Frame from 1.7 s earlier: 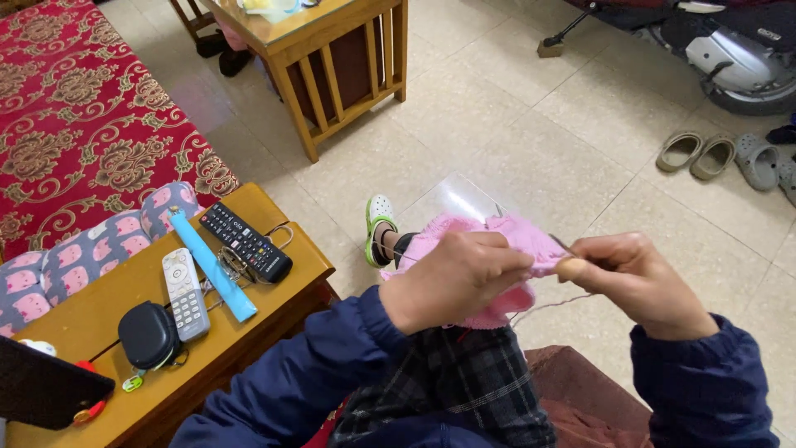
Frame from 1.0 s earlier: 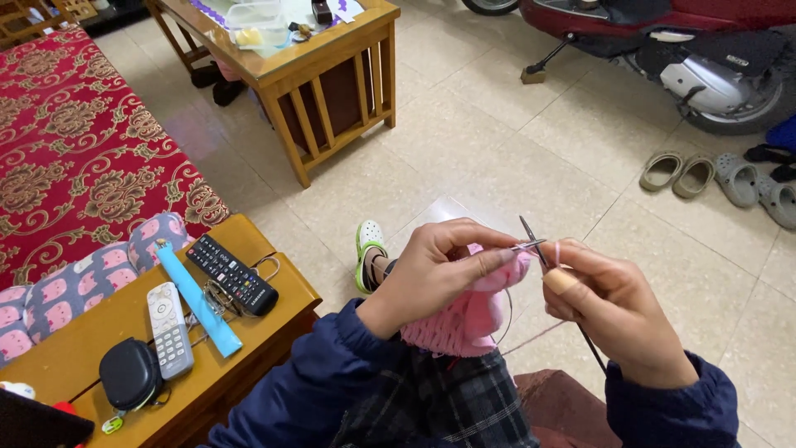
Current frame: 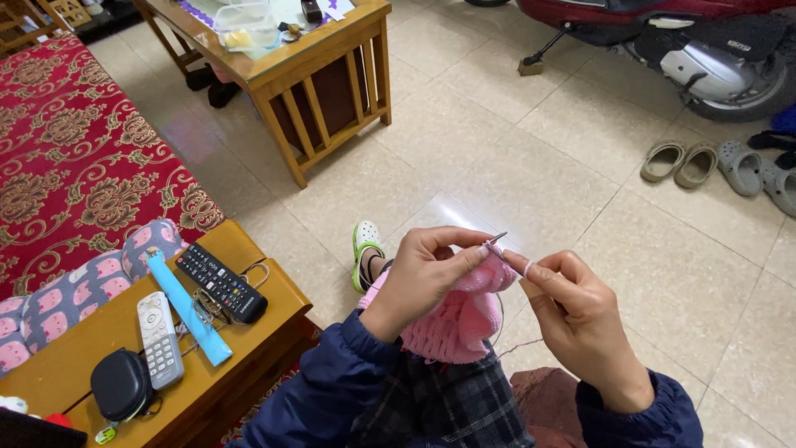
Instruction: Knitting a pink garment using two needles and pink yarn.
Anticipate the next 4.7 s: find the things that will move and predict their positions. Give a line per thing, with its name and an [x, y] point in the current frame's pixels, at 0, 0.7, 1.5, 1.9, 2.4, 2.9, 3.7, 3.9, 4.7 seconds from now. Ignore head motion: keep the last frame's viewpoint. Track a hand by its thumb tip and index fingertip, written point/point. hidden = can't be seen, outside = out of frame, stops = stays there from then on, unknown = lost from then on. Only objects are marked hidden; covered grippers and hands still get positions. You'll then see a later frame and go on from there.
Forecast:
long straight knitting needle: [517, 270] [525, 267] [516, 338] [532, 325] [523, 314] [534, 285] [520, 271] stops
circular knitting needle with cable: [491, 241] [502, 239] [520, 289] [505, 251] [505, 246] [505, 249] [491, 240] [491, 236] [491, 246]
pink yarn strand: [522, 345] [521, 339] [553, 269] [546, 256] [546, 255] [541, 245] [522, 330] [522, 332] [527, 338]
left hand: [487, 252]/[495, 242] [500, 252]/[503, 239] [514, 292]/[524, 286] [497, 259]/[505, 254] [496, 256]/[504, 248] [496, 258]/[502, 247] [485, 249]/[493, 239] [487, 246]/[493, 237] [488, 250]/[495, 245]
right hand: [524, 284]/[512, 253] [521, 279]/[517, 243] [513, 308]/[511, 245] [509, 296]/[519, 223] [504, 294]/[516, 222] [519, 280]/[516, 267] [540, 288]/[508, 250] [533, 287]/[507, 243] [532, 280]/[512, 251]

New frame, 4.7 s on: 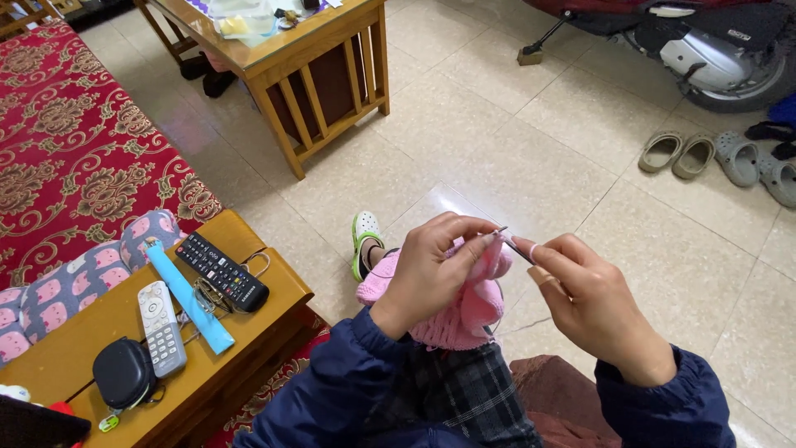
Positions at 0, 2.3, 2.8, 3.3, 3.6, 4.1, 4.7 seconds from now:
pink knitted garment: [463, 309] [456, 304] [468, 310] [458, 310] [452, 309] [448, 309] [438, 324]
long straight knitting needle: [527, 258] [529, 309] [553, 337] [537, 324] [514, 281] [506, 263] [503, 310]
circular knitting needle with cable: [494, 234] [487, 241] [516, 267] [502, 261] [493, 249] [485, 240] [496, 277]
pink yarn strand: [529, 325] hidden [568, 408] [533, 276] [532, 331] [516, 242] [517, 243]
left hand: [490, 238]/[498, 233] [489, 236]/[492, 228] [508, 264]/[518, 260] [494, 260]/[506, 255] [485, 249]/[491, 243] [479, 252]/[484, 241] [499, 280]/[505, 276]

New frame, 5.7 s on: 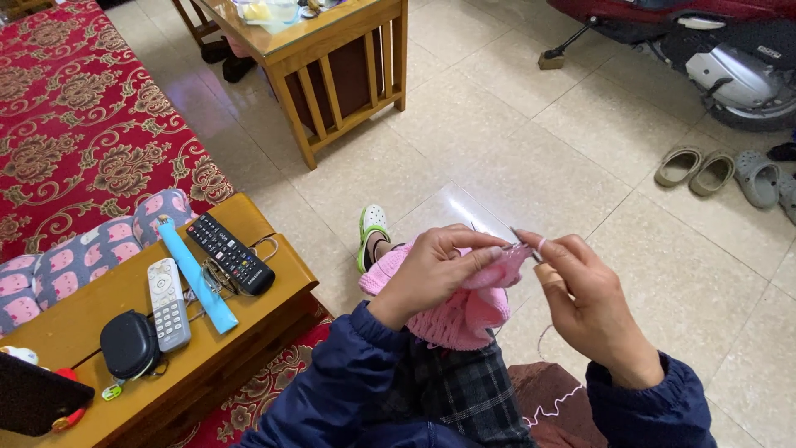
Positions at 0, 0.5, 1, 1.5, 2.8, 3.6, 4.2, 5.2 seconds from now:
long straight knitting needle: [537, 256] [542, 264] [532, 308] [546, 315] [539, 261] [537, 258] [530, 260] [529, 263]
circular knitting needle with cable: [502, 249] [494, 232] [511, 246] [510, 243] [497, 231] [513, 245] [508, 249] [509, 254]
pink yarn strand: [542, 336] [544, 339] [552, 247] [550, 253] [545, 331] stops
left hand: [500, 250]/[509, 242] [487, 218]/[499, 225] [507, 251]/[512, 240] [504, 249]/[510, 240] [495, 235]/[498, 227] [506, 251]/[505, 240] [508, 250]/[508, 242] [511, 259]/[510, 253]
right hand: [544, 266]/[519, 237] [541, 268]/[514, 247] [515, 281]/[524, 214] [520, 280]/[522, 222] [536, 269]/[522, 236] [537, 268]/[526, 238] [529, 267]/[519, 242] [527, 270]/[512, 243]

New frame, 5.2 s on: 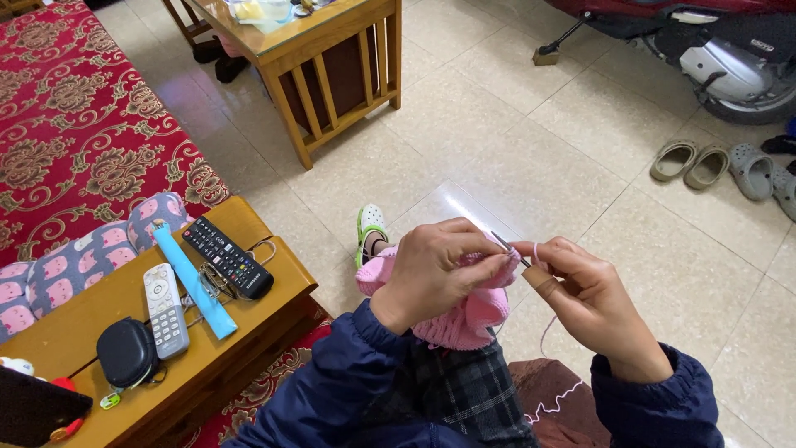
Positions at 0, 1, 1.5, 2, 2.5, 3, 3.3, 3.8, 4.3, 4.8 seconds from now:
long straight knitting needle: [527, 263] [521, 306] [536, 257] [535, 252] [530, 256] [536, 259] [604, 296] [596, 294] [533, 250] [604, 293]
circular knitting needle with cable: [507, 254] [519, 263] [497, 231] [511, 240] [509, 247] [509, 249] [506, 243] [497, 230] [504, 234] [497, 232]
pink yarn strand: [545, 332] [557, 257] [553, 334] [553, 335] [553, 338] [550, 343] [558, 352] [552, 349] [542, 336] [553, 345]
left hand: [509, 259]/[509, 253] [518, 263]/[526, 254] [495, 231]/[507, 224] [512, 247]/[509, 234] [510, 255]/[506, 247] [510, 256]/[513, 247] [509, 248]/[499, 217] [496, 234]/[499, 222] [506, 236]/[507, 222] [504, 237]/[509, 222]
right hand: [525, 269]/[510, 243] [516, 286]/[526, 214] [534, 260]/[516, 240] [532, 256]/[517, 235] [530, 259]/[511, 241] [531, 256]/[519, 258] [541, 251]/[529, 255] [535, 248]/[524, 253] [531, 254]/[518, 228] [543, 257]/[523, 240]

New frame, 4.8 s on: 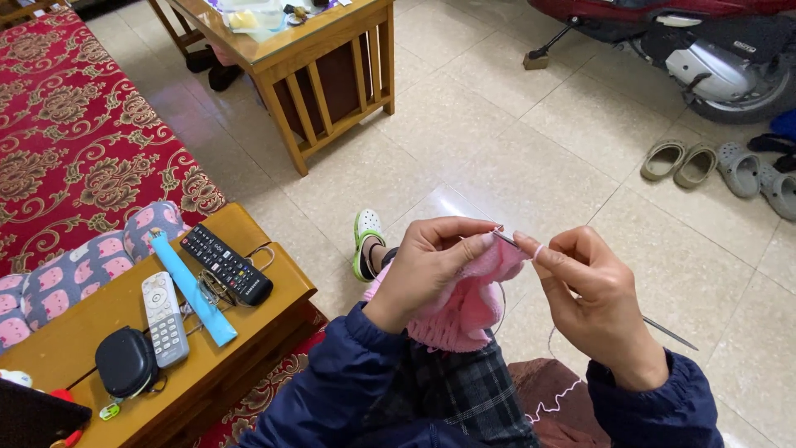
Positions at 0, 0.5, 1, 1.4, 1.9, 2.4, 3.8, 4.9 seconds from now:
long straight knitting needle: [597, 290] [527, 257] [536, 292] [533, 251] [535, 246] [533, 245] [597, 290] [540, 255]
circular knitting needle with cable: [493, 233] [501, 232] [503, 235] [497, 228] [506, 234] [508, 239] [499, 240] [511, 232]
pink yarn strand: [550, 342] [548, 336] [539, 329] [550, 331] [551, 328] [556, 330] [561, 352] [547, 318]
left hand: [499, 237]/[504, 222] [502, 238]/[503, 225] [503, 240]/[504, 229] [495, 233]/[501, 220] [504, 238]/[513, 227] [506, 246]/[507, 232] [503, 243]/[493, 219] [516, 236]/[514, 221]
right hand: [538, 256]/[518, 240] [525, 260]/[532, 210] [518, 273]/[523, 212] [533, 252]/[515, 233] [532, 247]/[516, 232] [529, 247]/[519, 229] [525, 244]/[524, 256] [533, 254]/[550, 195]

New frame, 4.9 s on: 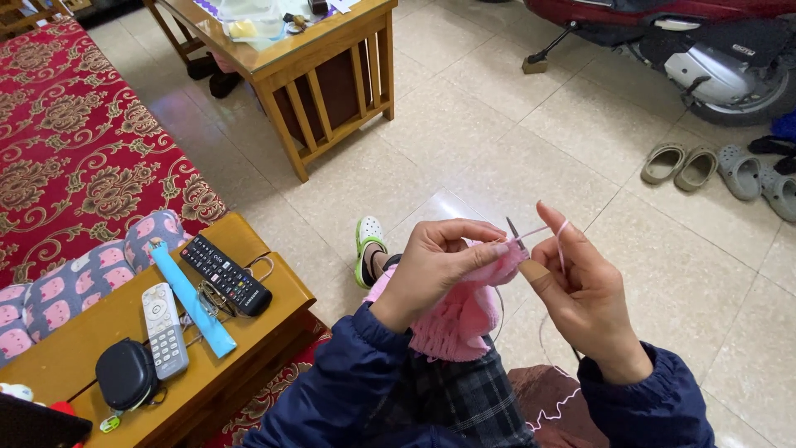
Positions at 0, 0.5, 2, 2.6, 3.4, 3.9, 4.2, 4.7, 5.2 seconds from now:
pink knitted garment: [458, 311] [467, 302] [460, 293] [454, 311] [459, 299] [456, 304] stops
long straight knitting needle: [535, 268] [533, 244] [588, 265] [510, 306] [536, 238] [528, 259] [520, 269] [533, 247] [587, 290]
circular knitting needle with cable: [505, 245] [506, 232] [495, 224] [510, 274] [499, 232] [503, 245] [502, 248] [495, 242] [489, 242]
pink yarn strand: [542, 331] [547, 309] [550, 319] [546, 343] [549, 333] [546, 336] [541, 333] [530, 331] [540, 335]
left hand: [510, 249]/[508, 233] [517, 238]/[510, 224] [492, 227]/[499, 222] [515, 276]/[526, 267] [493, 235]/[505, 232] [498, 248]/[504, 243] [496, 255]/[502, 244] [491, 244]/[503, 239] [486, 245]/[494, 245]
right hand: [528, 266]/[544, 208] [536, 253]/[537, 196] [542, 251]/[517, 227] [501, 295]/[490, 253] [540, 244]/[535, 243] [526, 264]/[517, 232] [514, 283]/[517, 264] [536, 252]/[534, 255] [545, 271]/[508, 252]

